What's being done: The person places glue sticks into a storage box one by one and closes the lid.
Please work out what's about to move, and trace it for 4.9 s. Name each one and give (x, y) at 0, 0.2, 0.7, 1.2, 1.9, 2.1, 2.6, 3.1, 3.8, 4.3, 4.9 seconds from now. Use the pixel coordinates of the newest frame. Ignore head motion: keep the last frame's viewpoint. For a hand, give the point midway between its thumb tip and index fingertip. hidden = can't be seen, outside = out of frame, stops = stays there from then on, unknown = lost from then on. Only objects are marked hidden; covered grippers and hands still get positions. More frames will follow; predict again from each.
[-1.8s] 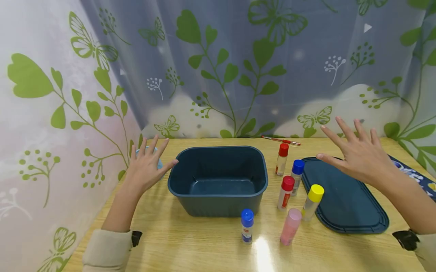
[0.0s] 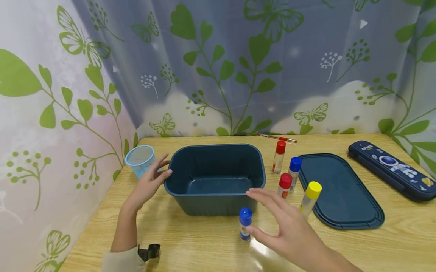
blue-capped glue stick with blue label: (245, 224) (245, 224) (245, 224) (244, 225) (227, 201) (217, 196) (194, 175) (192, 162) (190, 177) (189, 189) (186, 189)
right hand: (244, 206) (241, 207) (241, 211) (240, 210) (225, 184) (214, 177) (191, 153) (189, 143) (187, 164) (186, 179) (184, 180)

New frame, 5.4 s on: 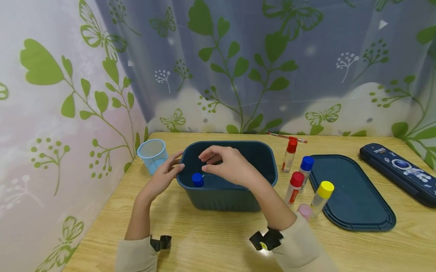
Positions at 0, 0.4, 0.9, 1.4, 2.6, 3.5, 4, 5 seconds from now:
pink glue stick: (304, 212) (304, 212) (304, 212) (304, 224) (302, 220) (292, 182) (268, 161) (226, 162)
right hand: (202, 163) (246, 159) (294, 188) (298, 203) (301, 199) (292, 160) (267, 138) (223, 143)

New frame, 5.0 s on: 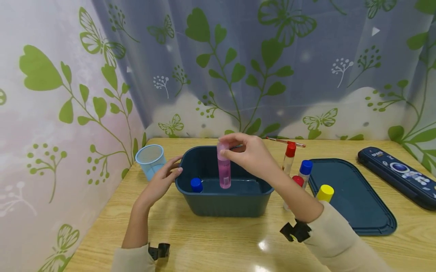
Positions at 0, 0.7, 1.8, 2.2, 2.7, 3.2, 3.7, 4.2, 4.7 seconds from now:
pink glue stick: (224, 165) (218, 182) (216, 187) stops
right hand: (221, 147) (215, 172) (213, 180) (219, 177) (268, 168) (314, 181) (316, 187) (319, 184) (323, 173)

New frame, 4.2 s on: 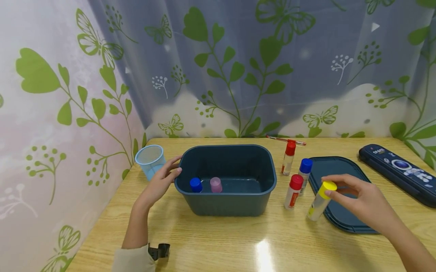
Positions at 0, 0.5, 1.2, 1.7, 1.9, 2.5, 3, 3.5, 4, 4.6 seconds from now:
yellow-capped glue stick: (322, 201) (325, 190) (300, 168) (269, 158) (258, 158) (244, 170) (242, 177) (242, 181) (241, 184) (242, 186)
right hand: (319, 183) (323, 171) (300, 146) (268, 136) (256, 136) (239, 152) (237, 165) (237, 172) (236, 179) (236, 181)

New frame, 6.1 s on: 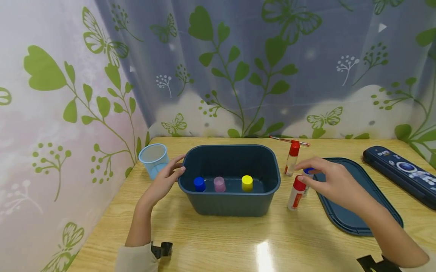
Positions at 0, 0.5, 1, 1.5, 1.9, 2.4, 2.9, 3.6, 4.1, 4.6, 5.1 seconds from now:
red-capped glue stick with red label: (296, 193) (297, 193) (296, 192) (300, 176) (300, 160) (277, 153) (248, 149) (219, 148) (209, 153) (205, 161) (205, 167)
right hand: (291, 171) (292, 179) (292, 177) (297, 159) (298, 143) (273, 134) (242, 132) (213, 132) (203, 137) (200, 147) (201, 155)

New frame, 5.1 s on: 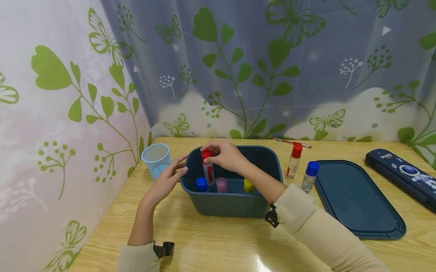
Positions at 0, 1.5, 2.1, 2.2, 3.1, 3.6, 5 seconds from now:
red-capped glue stick with red label: (208, 168) (207, 177) stops
blue-capped clear glue stick: (309, 178) (309, 178) (309, 178) (309, 178) (309, 178) (312, 180) (304, 146)
right hand: (204, 155) (203, 165) (231, 147) (244, 146) (306, 159) (307, 164) (293, 124)

